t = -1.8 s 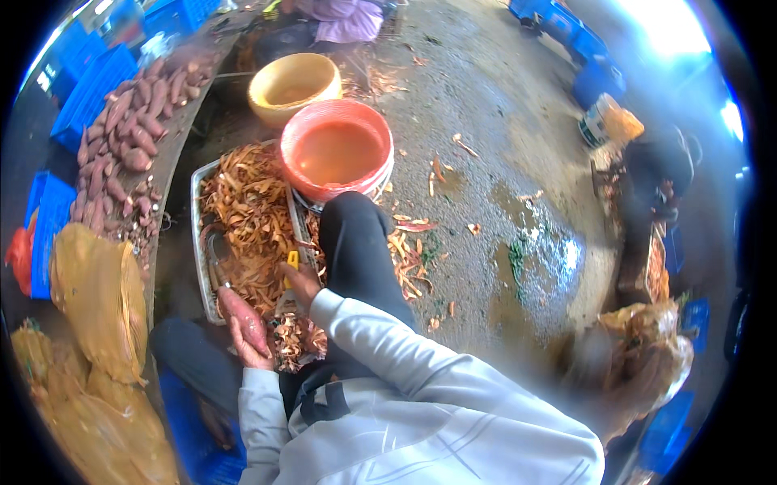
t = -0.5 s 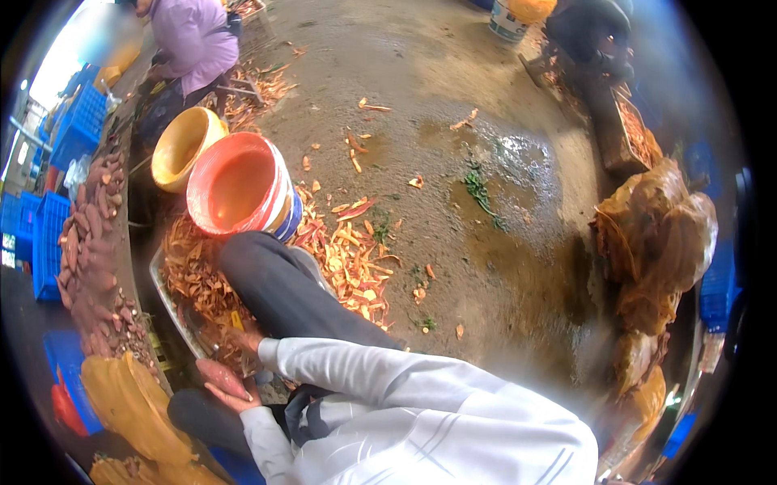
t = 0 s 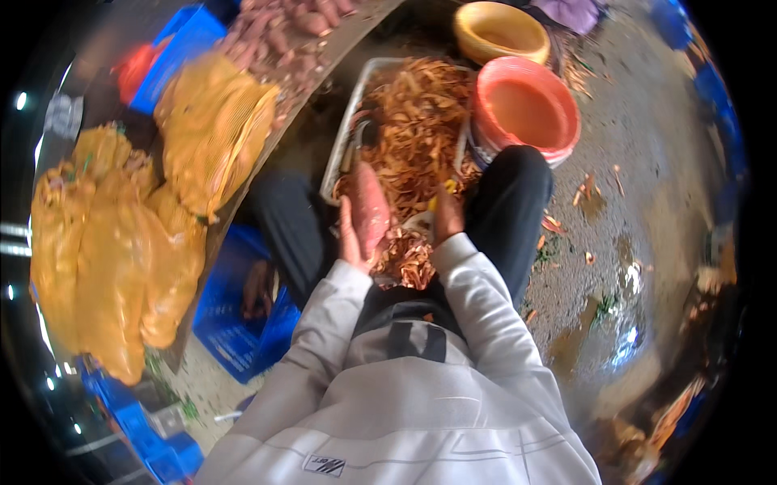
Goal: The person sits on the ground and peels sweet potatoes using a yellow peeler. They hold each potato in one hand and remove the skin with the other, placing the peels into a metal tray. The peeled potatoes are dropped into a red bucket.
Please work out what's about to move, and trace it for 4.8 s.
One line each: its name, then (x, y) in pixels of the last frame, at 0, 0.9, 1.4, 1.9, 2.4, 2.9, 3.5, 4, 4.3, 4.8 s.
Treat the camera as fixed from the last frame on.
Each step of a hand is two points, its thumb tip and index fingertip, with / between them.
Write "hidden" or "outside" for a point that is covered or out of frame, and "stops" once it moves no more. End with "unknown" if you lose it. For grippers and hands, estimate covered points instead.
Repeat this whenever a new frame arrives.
sweet potato: (369, 209) (384, 209) (385, 205) (375, 207) (381, 214) (378, 203) (383, 216) (379, 203) stops
yellow-handled peeler: (437, 204) (407, 177) (429, 119) (425, 122) (394, 164) (427, 105) (400, 168) (430, 117) (437, 126) (389, 181)
left hand: (343, 199)/(378, 201) (362, 192)/(396, 184) (360, 201)/(390, 196) (349, 199)/(381, 193) (356, 200)/(385, 194) (353, 201)/(383, 194) (360, 204)/(391, 200) (354, 200)/(388, 197) stops
right hand: (442, 183)/(429, 188) (401, 159)/(406, 172) (419, 104)/(431, 113) (420, 107)/(424, 120) (387, 146)/(392, 164) (416, 92)/(425, 107) (391, 151)/(398, 170) (422, 106)/(431, 117) (425, 113)/(434, 127) (387, 160)/(390, 178)

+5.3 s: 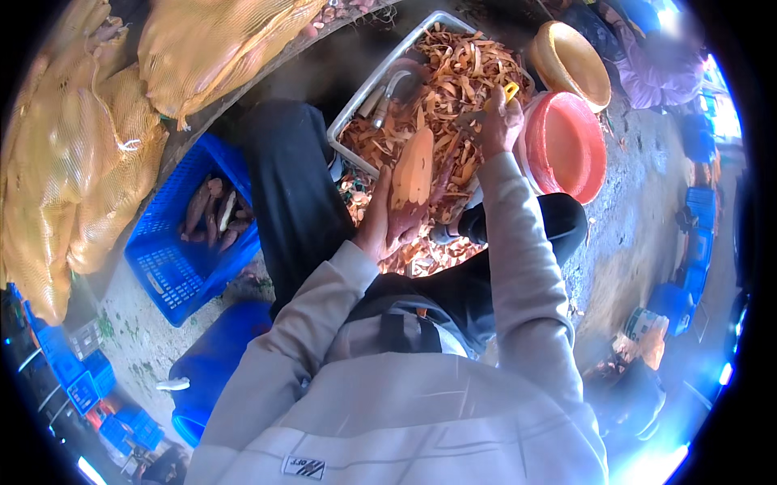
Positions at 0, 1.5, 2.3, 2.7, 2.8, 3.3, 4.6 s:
sweet potato: (412, 179) (408, 180) (411, 184) (411, 191) (418, 201) (408, 185) (409, 187)
yellow-handled peeler: (495, 104) (457, 159) (499, 124) (449, 158) (474, 139) (459, 158) (510, 139)
left hand: (384, 168)/(426, 189) (388, 170)/(427, 184) (389, 172)/(427, 191) (391, 178)/(428, 197) (396, 184)/(435, 205) (390, 172)/(429, 186) (382, 178)/(423, 198)
right hand: (497, 89)/(491, 102) (467, 141)/(454, 151) (505, 109)/(494, 124) (460, 141)/(447, 155) (481, 120)/(470, 138) (471, 142)/(459, 148) (519, 124)/(509, 134)

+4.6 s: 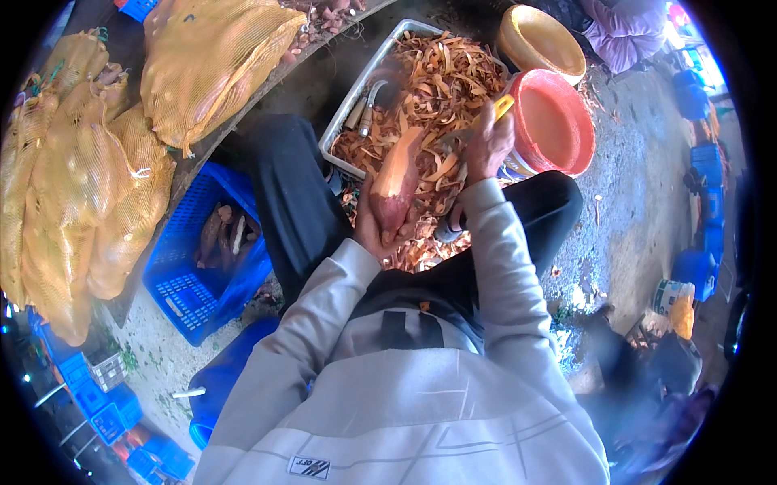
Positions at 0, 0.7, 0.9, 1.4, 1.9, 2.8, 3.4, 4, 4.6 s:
yellow-handled peeler: (483, 121) (471, 124) (428, 148) (475, 97) (418, 163) (448, 153) (478, 128) (435, 136) (457, 119)
left hand: (369, 177)/(410, 191) (362, 173)/(404, 188) (361, 173)/(404, 180) (378, 181)/(417, 192) (370, 178)/(407, 182) (370, 178)/(407, 183) (370, 175)/(408, 176) (382, 171)/(411, 174) (373, 177)/(413, 189)
right hand: (487, 105)/(482, 117) (481, 105)/(468, 121) (435, 128)/(423, 142) (478, 80)/(476, 94) (423, 141)/(415, 156) (457, 136)/(446, 146) (483, 109)/(472, 124) (440, 118)/(437, 133) (469, 103)/(457, 119)

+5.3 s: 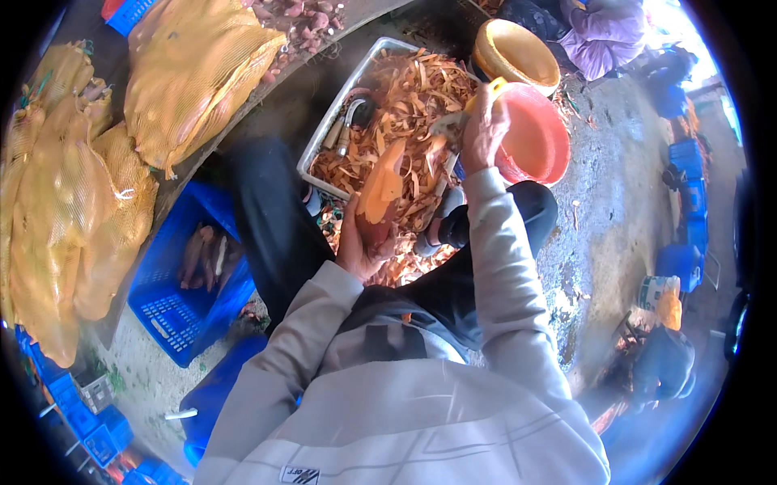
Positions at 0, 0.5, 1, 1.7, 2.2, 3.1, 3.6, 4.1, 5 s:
sweet potato: (381, 192) (373, 171) (369, 183) (377, 202) (371, 188) (376, 199) (379, 200) (377, 212) (377, 214)
yellow-handled peeler: (478, 102) (438, 150) (435, 161) (428, 142) (414, 152) (408, 154) (474, 98) (412, 163) (419, 151)
left hand: (355, 196)/(393, 203) (355, 193)/(355, 184) (344, 192)/(375, 202) (355, 206)/(385, 213) (346, 197)/(368, 195) (358, 193)/(387, 205) (357, 197)/(389, 205) (358, 201)/(389, 216) (354, 204)/(392, 218)
right hand: (484, 88)/(477, 97) (435, 139)/(440, 153) (444, 149)/(435, 169) (427, 134)/(418, 151) (420, 139)/(408, 143) (414, 138)/(403, 153) (473, 84)/(470, 100) (416, 147)/(403, 157) (428, 132)/(416, 140)

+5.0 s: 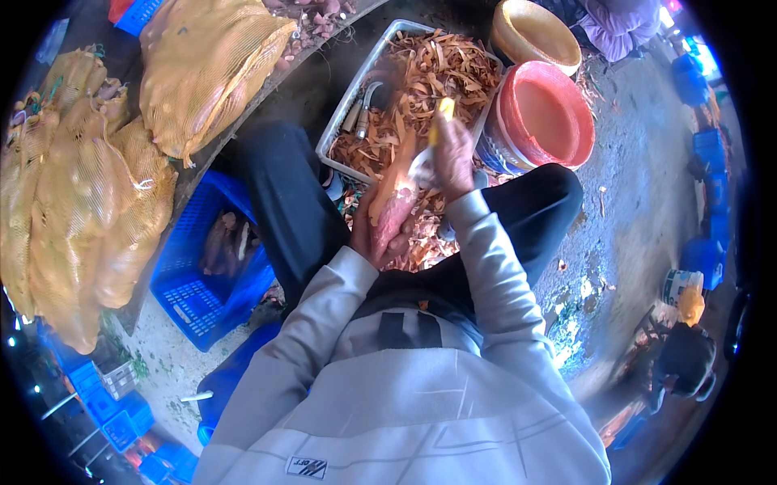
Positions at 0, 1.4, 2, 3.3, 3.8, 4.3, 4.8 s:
sweet potato: (393, 196) (404, 191) (394, 183) (396, 192) (409, 207) (395, 196) (403, 203)
yellow-handled peeler: (436, 131) (479, 126) (415, 184) (446, 159) (475, 133) (415, 195) (466, 124)
left hand: (370, 186)/(409, 201) (382, 191)/(415, 190) (379, 181)/(408, 180) (378, 182)/(409, 181) (389, 192)/(419, 196) (378, 180)/(413, 181) (387, 187)/(412, 192)
right hand: (444, 111)/(432, 120) (492, 109)/(476, 121) (409, 176)/(418, 175) (453, 144)/(443, 156) (483, 117)/(468, 132) (410, 186)/(415, 197) (471, 106)/(462, 125)

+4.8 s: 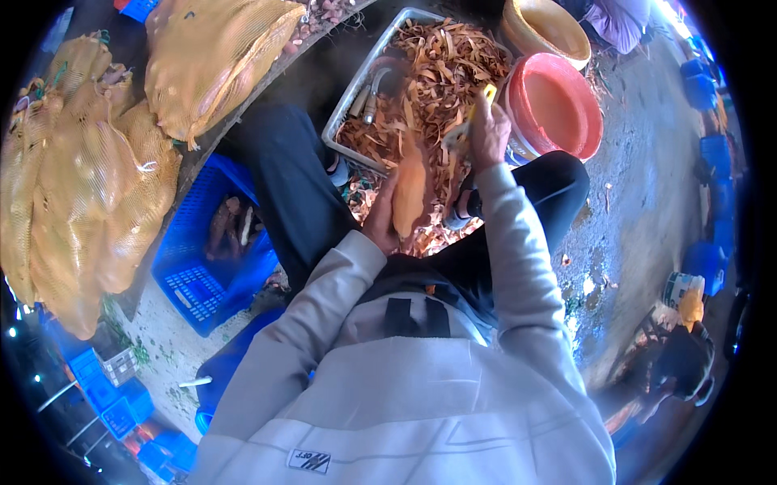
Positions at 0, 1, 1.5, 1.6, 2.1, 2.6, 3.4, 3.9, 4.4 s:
sweet potato: (410, 188) (424, 197) (401, 188) (406, 191) (429, 202) (417, 210) (430, 209) (435, 206) (427, 200)
yellow-handled peeler: (476, 112) (496, 103) (434, 180) (435, 172) (468, 96) (464, 122) (480, 153) (541, 110) (478, 146)
left hand: (394, 171)/(420, 177) (411, 181)/(431, 195) (384, 165)/(414, 166) (391, 169)/(423, 173) (412, 182)/(445, 210) (398, 176)/(428, 185) (438, 213)/(442, 196) (447, 216)/(442, 196) (442, 215)/(423, 177)
right hand: (481, 93)/(472, 112) (499, 89)/(492, 104) (437, 168)/(432, 176) (438, 161)/(434, 165) (477, 80)/(464, 96) (471, 104)/(461, 124) (479, 134)/(473, 139) (543, 89)/(536, 98) (476, 129)/(474, 138)

